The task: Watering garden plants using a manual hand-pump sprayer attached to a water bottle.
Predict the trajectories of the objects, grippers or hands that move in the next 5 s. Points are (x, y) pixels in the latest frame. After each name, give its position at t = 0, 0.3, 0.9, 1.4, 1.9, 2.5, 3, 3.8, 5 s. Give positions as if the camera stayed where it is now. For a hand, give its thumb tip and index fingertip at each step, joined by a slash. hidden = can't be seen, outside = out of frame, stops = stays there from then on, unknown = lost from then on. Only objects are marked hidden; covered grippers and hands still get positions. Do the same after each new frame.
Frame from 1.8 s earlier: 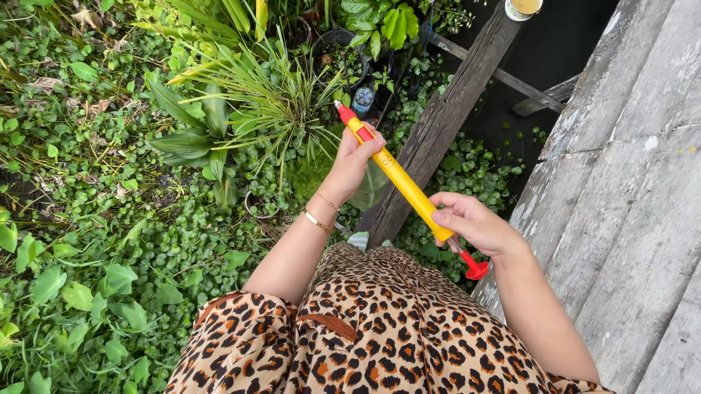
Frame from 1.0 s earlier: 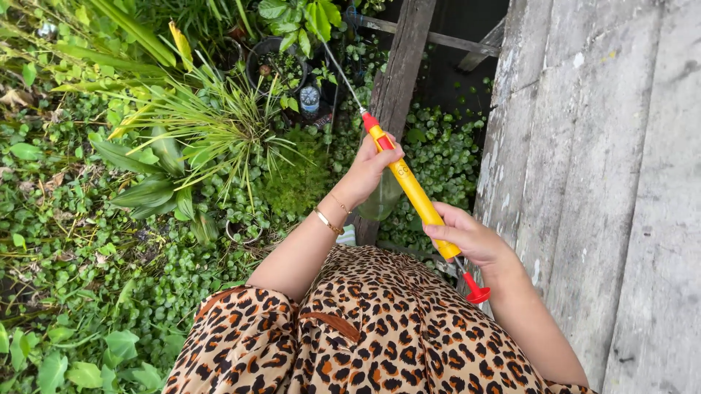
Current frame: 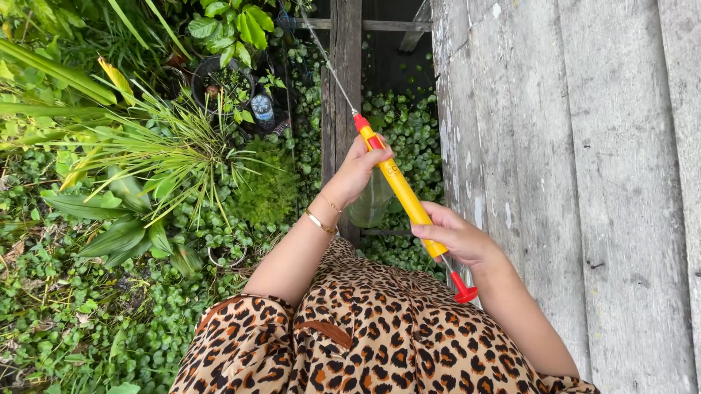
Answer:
yellow and red pump sprayer with attached bottle: (400, 185) (396, 191) (402, 193) (392, 197) (408, 197) (388, 195) (419, 203) (392, 204) (389, 197)
left hand: (387, 150)/(384, 141) (385, 157)/(381, 147) (391, 158)/(388, 149) (380, 165)/(376, 154) (397, 163)/(393, 153) (373, 162)/(369, 154) (405, 167)/(401, 159) (376, 172)/(371, 163) (372, 163)/(367, 154)
right hand: (414, 229)/(407, 220) (410, 235)/(405, 226) (416, 237)/(409, 227) (408, 241)/(401, 231) (422, 242)/(421, 240) (407, 237)/(397, 209) (438, 247)/(428, 209) (412, 245)/(400, 209) (409, 240)/(397, 202)

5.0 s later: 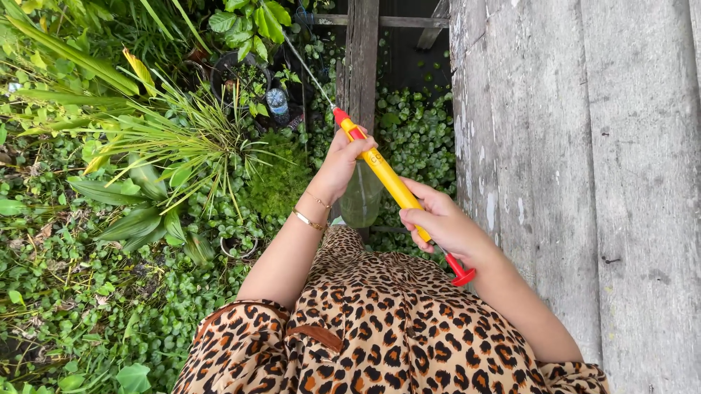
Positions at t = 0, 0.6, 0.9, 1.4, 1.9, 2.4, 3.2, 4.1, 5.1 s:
yellow and red pump sprayer with attached bottle: (386, 174) (421, 176) (424, 181) (425, 187) (430, 190) (437, 190) (439, 192) (437, 184) (429, 179)
left hand: (370, 140)/(366, 132) (408, 140)/(404, 133) (414, 147)/(411, 139) (414, 154)/(410, 148) (420, 159)/(417, 154) (427, 158)/(422, 150) (426, 161)/(423, 153) (425, 155)/(422, 148) (416, 150)/(413, 144)
right hand: (402, 215)/(393, 178) (435, 219)/(427, 181) (438, 222)/(433, 187) (440, 226)/(434, 192) (447, 231)/(440, 196) (454, 231)/(447, 196) (457, 228)/(449, 195) (455, 223)/(448, 190) (446, 217)/(439, 185)

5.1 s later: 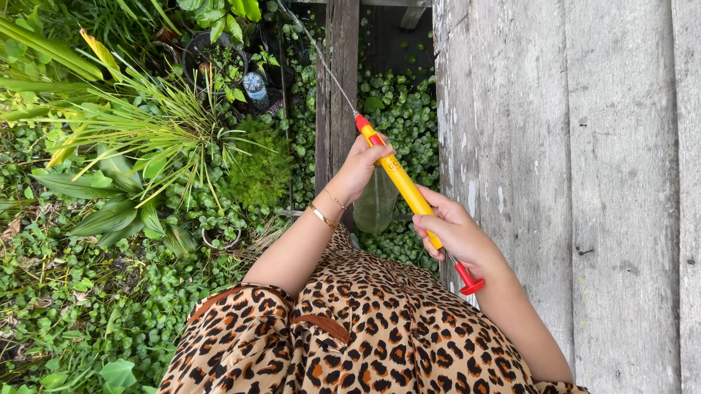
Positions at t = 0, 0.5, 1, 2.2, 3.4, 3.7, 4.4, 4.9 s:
yellow and red pump sprayer with attached bottle: (400, 178) (391, 160) (348, 158) (398, 151) (388, 170) (383, 162) (375, 160) (383, 150)
left hand: (388, 146)/(385, 140) (379, 124)/(376, 116) (332, 127)/(329, 120) (386, 116)/(384, 108) (376, 140)/(373, 136) (370, 131)/(366, 125) (360, 128)/(356, 122) (371, 117)/(367, 108)
right hand: (416, 220)/(410, 185) (408, 205)/(401, 167) (369, 196)/(358, 160) (413, 196)/(407, 156) (402, 206)/(396, 173) (398, 200)/(391, 165) (390, 198)/(381, 164) (399, 194)/(392, 156)

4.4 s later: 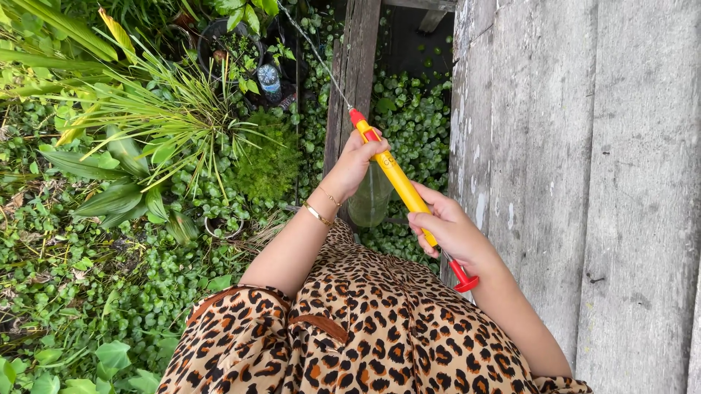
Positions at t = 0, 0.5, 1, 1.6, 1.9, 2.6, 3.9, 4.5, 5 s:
yellow and red pump sprayer with attached bottle: (396, 176) (407, 168) (405, 106) (384, 41) (381, 24) (391, 25) (413, 137) (464, 153) (434, 146)
left hand: (383, 142)/(380, 135) (396, 132)/(392, 122) (394, 71)/(391, 65) (374, 7)/(372, 3) outside outside (390, 103)/(377, 91) (441, 115)/(433, 104) (413, 109)/(402, 97)
right hand: (411, 218)/(403, 181) (422, 216)/(416, 175) (419, 148)/(413, 111) (393, 73)/(392, 41) (391, 55)/(387, 23) (424, 80)/(424, 44) (492, 169)/(479, 165) (554, 205)/(540, 199) (549, 211)/(531, 205)

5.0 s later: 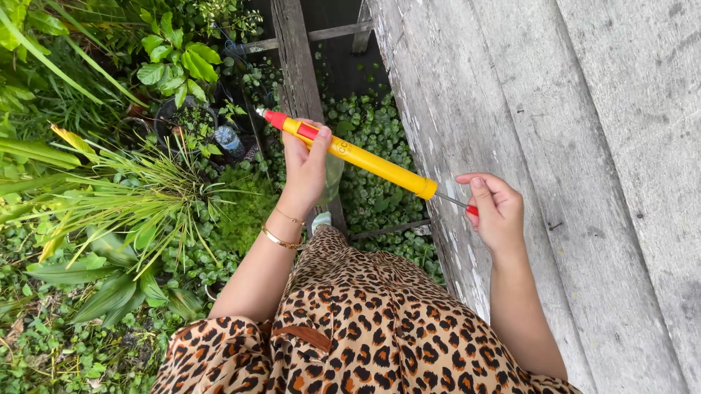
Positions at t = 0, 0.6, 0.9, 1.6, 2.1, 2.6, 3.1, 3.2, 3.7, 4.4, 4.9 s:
yellow and red pump sprayer with attached bottle: (355, 156) (373, 157) (366, 164) (362, 168) (365, 175) (346, 162) (352, 155) (355, 153) (352, 152) (348, 149) (344, 149)
left hand: (325, 131)/(313, 124) (341, 132)/(333, 125) (340, 140)/(332, 134) (331, 142)/(324, 138) (339, 148)/(329, 143) (314, 131)/(287, 115) (324, 127)/(282, 108) (330, 127)/(280, 108) (325, 124)/(289, 104) (320, 124)/(289, 106) (316, 125)/(286, 107)
right hand: (473, 181)/(458, 181) (502, 182)/(490, 179) (440, 185)/(431, 181) (454, 188)/(444, 184) (438, 194)/(430, 189) (446, 197)/(440, 187) (464, 192)/(456, 181) (453, 190)/(445, 176) (449, 188)/(443, 172) (453, 173)/(445, 166) (464, 179)/(454, 173)

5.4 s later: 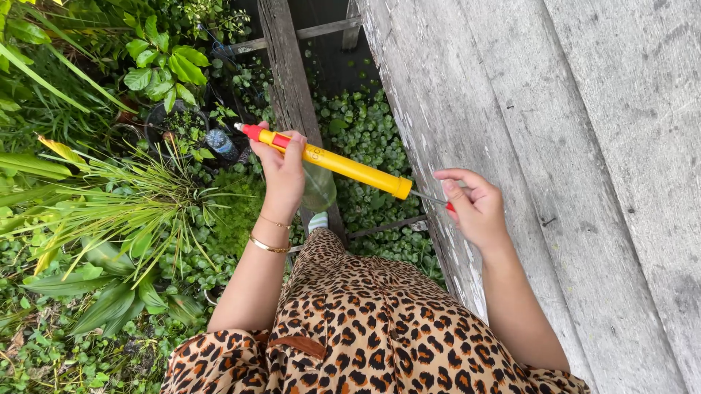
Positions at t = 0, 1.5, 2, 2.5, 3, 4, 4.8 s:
yellow and red pump sprayer with attached bottle: (329, 161) (335, 164) (322, 165) (330, 168) (344, 173) (336, 171) (332, 168)
left hand: (298, 137)/(268, 121) (306, 142)/(273, 124) (290, 142)/(261, 128) (299, 146)/(271, 129) (316, 151)/(286, 134) (304, 149)/(274, 133) (300, 146)/(268, 130)
right hand: (445, 184)/(436, 175) (443, 177)/(433, 171) (453, 180)/(441, 177) (442, 185)/(430, 179) (425, 188)/(419, 181) (457, 190)/(448, 181) (462, 182)/(452, 175)

